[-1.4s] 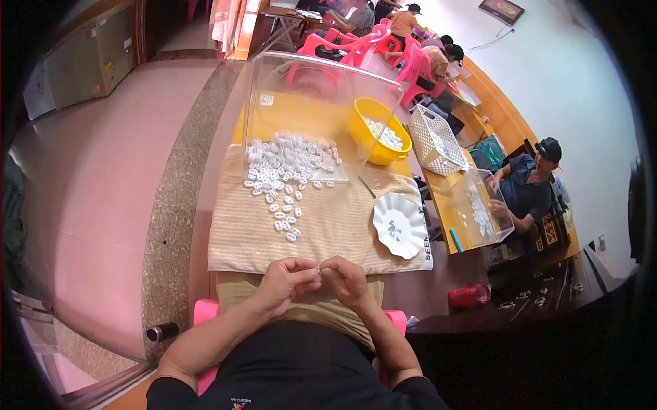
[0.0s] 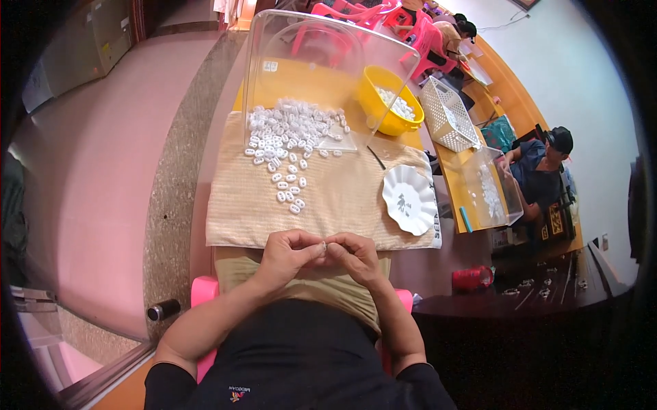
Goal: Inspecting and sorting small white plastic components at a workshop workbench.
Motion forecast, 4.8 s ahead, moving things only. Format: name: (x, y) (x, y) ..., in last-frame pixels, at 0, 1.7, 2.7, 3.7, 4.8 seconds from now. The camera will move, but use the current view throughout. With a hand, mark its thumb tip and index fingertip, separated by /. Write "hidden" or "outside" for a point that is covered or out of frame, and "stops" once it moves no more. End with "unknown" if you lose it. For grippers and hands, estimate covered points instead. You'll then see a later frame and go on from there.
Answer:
white oval cord lock housing: (337, 153) (337, 153) (346, 156) (339, 175) (339, 199)
small white plastic insert: (323, 244) (321, 242) (321, 246) (314, 236) (323, 203)
left hand: (321, 246)/(324, 244) (317, 242)/(319, 238) (317, 248)/(318, 244) (311, 239)/(312, 235) (319, 204)/(319, 200)
right hand: (332, 246)/(324, 242) (345, 229)/(339, 224) (341, 161)/(343, 156) (342, 179)/(339, 172) (339, 211)/(337, 198)

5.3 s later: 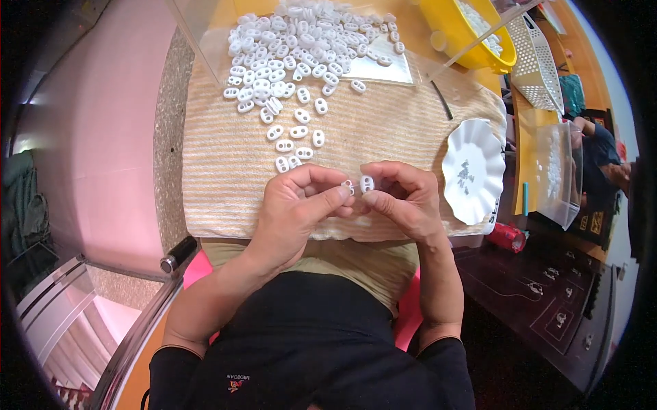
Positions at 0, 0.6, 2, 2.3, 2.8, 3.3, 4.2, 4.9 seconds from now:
white oval cord lock housing: (366, 184) (363, 184) (354, 194) (354, 194) (358, 201) (357, 214) (377, 229) hidden
small white plastic insert: (348, 187) (347, 188) (347, 193) (348, 194) (353, 201) (352, 211) hidden hidden
left hand: (344, 191)/(346, 180) (342, 190)/(344, 181) (344, 197)/(347, 187) (345, 196)/(348, 186) (348, 204)/(353, 194) (355, 214)/(349, 207) (356, 221)/(349, 219) (360, 216)/(359, 213)
right hand: (367, 198)/(362, 171) (365, 197)/(362, 171) (358, 205)/(354, 182) (359, 206)/(353, 182) (365, 213)/(356, 186) (366, 227)/(355, 202) (366, 235)/(368, 222) (481, 73)/(480, 66)

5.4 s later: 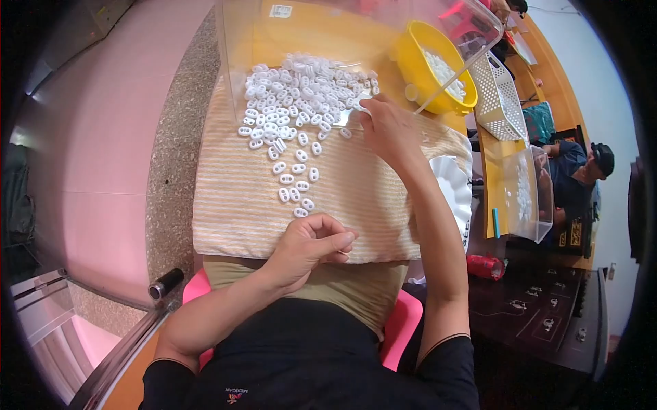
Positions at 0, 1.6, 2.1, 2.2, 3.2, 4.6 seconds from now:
right hand: (367, 115)/(365, 110) (354, 241)/(354, 230) (442, 204)/(444, 192) (442, 204)/(443, 193) (441, 208)/(441, 199) (362, 238)/(359, 236)

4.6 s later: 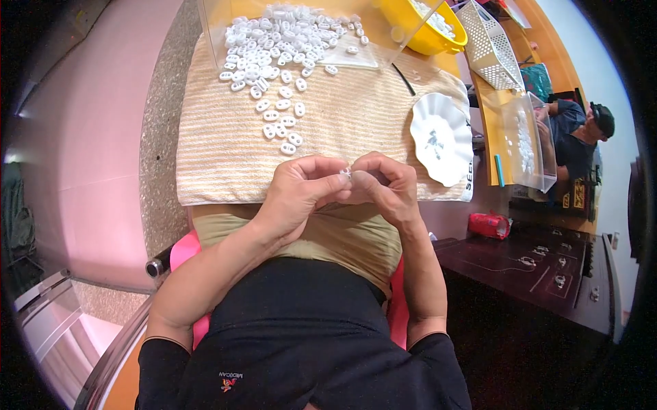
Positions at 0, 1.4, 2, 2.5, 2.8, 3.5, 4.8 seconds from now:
white oval cord lock housing: (332, 70) (332, 70) (332, 70) (332, 70) (332, 70) (330, 70) (345, 131)
small white plastic insert: (345, 174) (346, 180) (347, 179) (344, 182) (345, 173) (337, 162) (323, 152)
tiny metal spring: (350, 170) (350, 176) (351, 176) (349, 178) (349, 168) (345, 159) (331, 148)
left hand: (344, 178)/(345, 170) (347, 182)/(351, 174) (347, 181)/(351, 173) (346, 185)/(349, 176) (345, 177)/(347, 168) (336, 167)/(337, 157) (320, 156)/(321, 148)
right hand: (357, 174)/(354, 172) (358, 177)/(350, 179) (358, 177)/(353, 177) (353, 179)/(350, 183) (356, 171)/(351, 175) (340, 74)/(342, 70) (350, 144)/(349, 126)

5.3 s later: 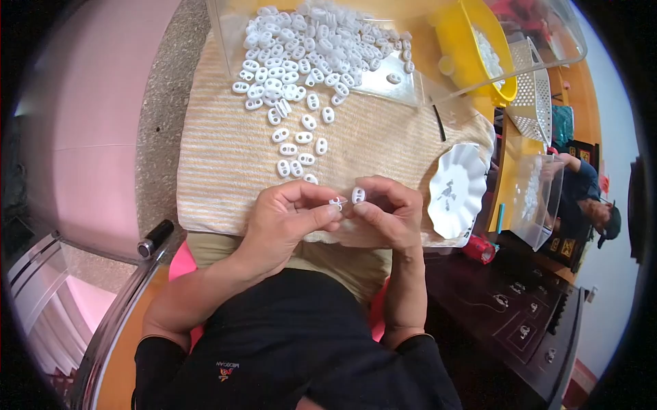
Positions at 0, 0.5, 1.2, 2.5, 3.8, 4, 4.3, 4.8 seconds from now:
white oval cord lock housing: (358, 196) (354, 197) (349, 192) (349, 198) (348, 206) (348, 207) (351, 209) (351, 219)
left hand: (333, 210)/(336, 196) (332, 208)/(337, 197) (333, 205)/(336, 192) (334, 206)/(336, 194) (335, 204)/(342, 194) (334, 206)/(343, 196) (337, 207)/(342, 198) (340, 213)/(338, 210)

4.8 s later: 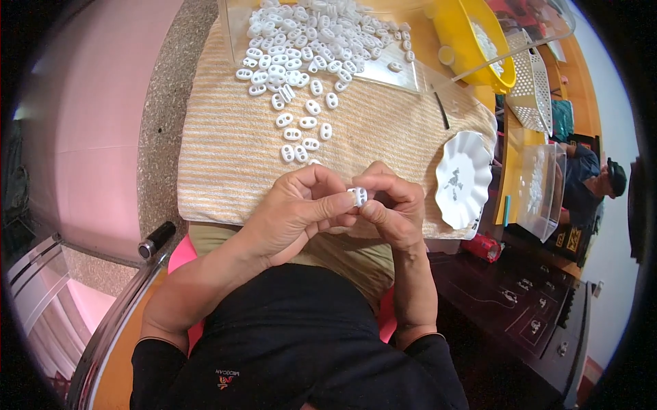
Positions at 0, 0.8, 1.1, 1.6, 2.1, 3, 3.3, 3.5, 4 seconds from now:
white oval cord lock housing: (359, 197) (367, 200) (500, 119) hidden hidden hidden hidden hidden hidden
right hand: (359, 207)/(355, 182) (363, 207)/(364, 197) (499, 118)/(492, 113) (433, 76)/(435, 67) (403, 47)/(398, 31) (401, 47)/(396, 42) (399, 48)/(395, 42) (399, 47)/(396, 41) (367, 87)/(366, 83)

